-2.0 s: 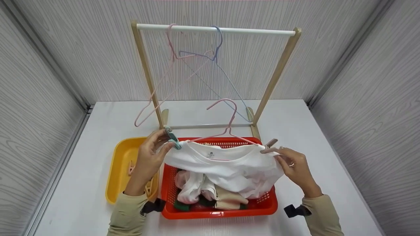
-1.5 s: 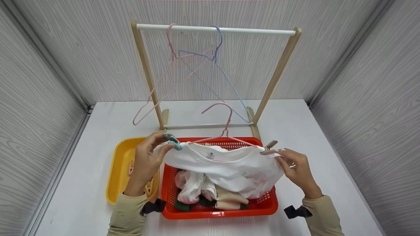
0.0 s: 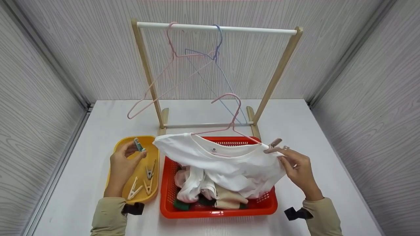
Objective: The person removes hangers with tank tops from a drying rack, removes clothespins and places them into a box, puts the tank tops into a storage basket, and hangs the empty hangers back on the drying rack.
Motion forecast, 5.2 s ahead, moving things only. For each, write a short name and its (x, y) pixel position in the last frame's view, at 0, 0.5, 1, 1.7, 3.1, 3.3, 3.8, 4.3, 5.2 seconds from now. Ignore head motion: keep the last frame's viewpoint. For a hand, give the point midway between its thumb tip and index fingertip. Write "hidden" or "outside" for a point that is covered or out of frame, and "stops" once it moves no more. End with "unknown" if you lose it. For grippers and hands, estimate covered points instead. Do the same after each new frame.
teal clothespin: (139, 146) (132, 158) (128, 165) hidden hidden hidden hidden (125, 187) (125, 187)
brown clothespin: (273, 147) (273, 147) (273, 147) (272, 148) (271, 149) (271, 148) (270, 148) (269, 150) (265, 154)
left hand: (140, 144) (133, 154) (130, 164) (126, 177) (137, 155) (141, 153) (150, 150) (169, 149) (223, 157)

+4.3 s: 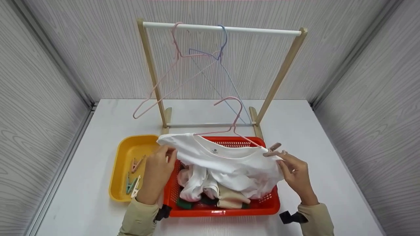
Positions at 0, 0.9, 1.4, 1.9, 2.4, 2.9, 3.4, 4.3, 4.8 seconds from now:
white tank top: (227, 166) (233, 168) (220, 162) stops
pink wire hanger: (233, 132) (228, 135) (227, 137) (227, 137) (226, 138) (226, 139) (226, 140) (229, 137) (232, 136)
brown clothespin: (272, 151) (268, 154) (268, 156) (268, 158) (270, 159) (273, 164) (272, 165) (267, 163) (255, 160)
left hand: (172, 148) (227, 156) (250, 160) (264, 154) (272, 155) (275, 156) (275, 159) (274, 160) (261, 157)

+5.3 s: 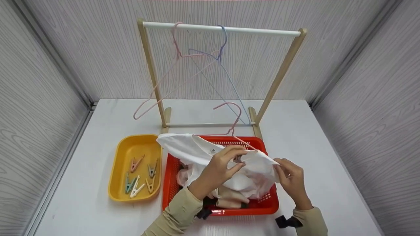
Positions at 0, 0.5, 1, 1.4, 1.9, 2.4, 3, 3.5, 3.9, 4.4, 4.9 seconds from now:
white tank top: (241, 170) (234, 167) (227, 166) stops
brown clothespin: (238, 158) (226, 154) (212, 152) (201, 151) (187, 149) (172, 147) (157, 145) (152, 146) (149, 148) (151, 158) (152, 160)
left hand: (244, 155) (232, 150) (219, 147) (206, 146) (190, 144) (173, 142) (158, 141) (155, 142) (150, 144) (149, 149) (149, 144)

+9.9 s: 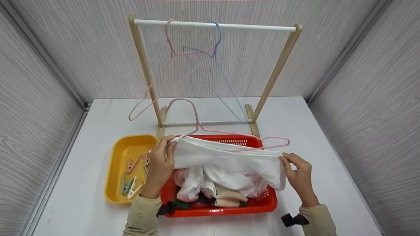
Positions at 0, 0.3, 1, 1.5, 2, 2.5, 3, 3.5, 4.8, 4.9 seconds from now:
white tank top: (230, 164) (229, 164) (216, 165) (215, 168) (216, 169) stops
pink wire hanger: (202, 132) (205, 132) (213, 137) (220, 143) (220, 143) (220, 143) (221, 143) (222, 145) (242, 144) (245, 144)
left hand: (175, 137) (177, 137) (184, 141) (190, 145) (190, 144) (190, 144) (191, 145) (191, 146) (185, 143) (185, 143)
right hand: (278, 153) (273, 153) (235, 176) (228, 181) (238, 174) (253, 164) (264, 155) (265, 153) (287, 159) (290, 159)

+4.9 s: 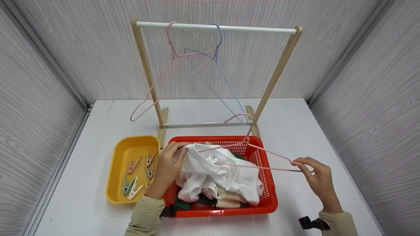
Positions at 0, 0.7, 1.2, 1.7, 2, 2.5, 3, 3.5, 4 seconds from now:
pink wire hanger: (245, 146) (262, 143) (277, 133) (283, 118) (289, 108) (297, 96) (285, 83) (274, 71) hidden
left hand: (186, 144) (183, 143) (183, 146) (200, 162) (202, 168) (201, 176) (195, 169) (193, 168) unknown
right hand: (291, 160) (308, 160) (316, 158) (314, 153) (315, 149) (316, 142) (308, 131) (299, 115) unknown

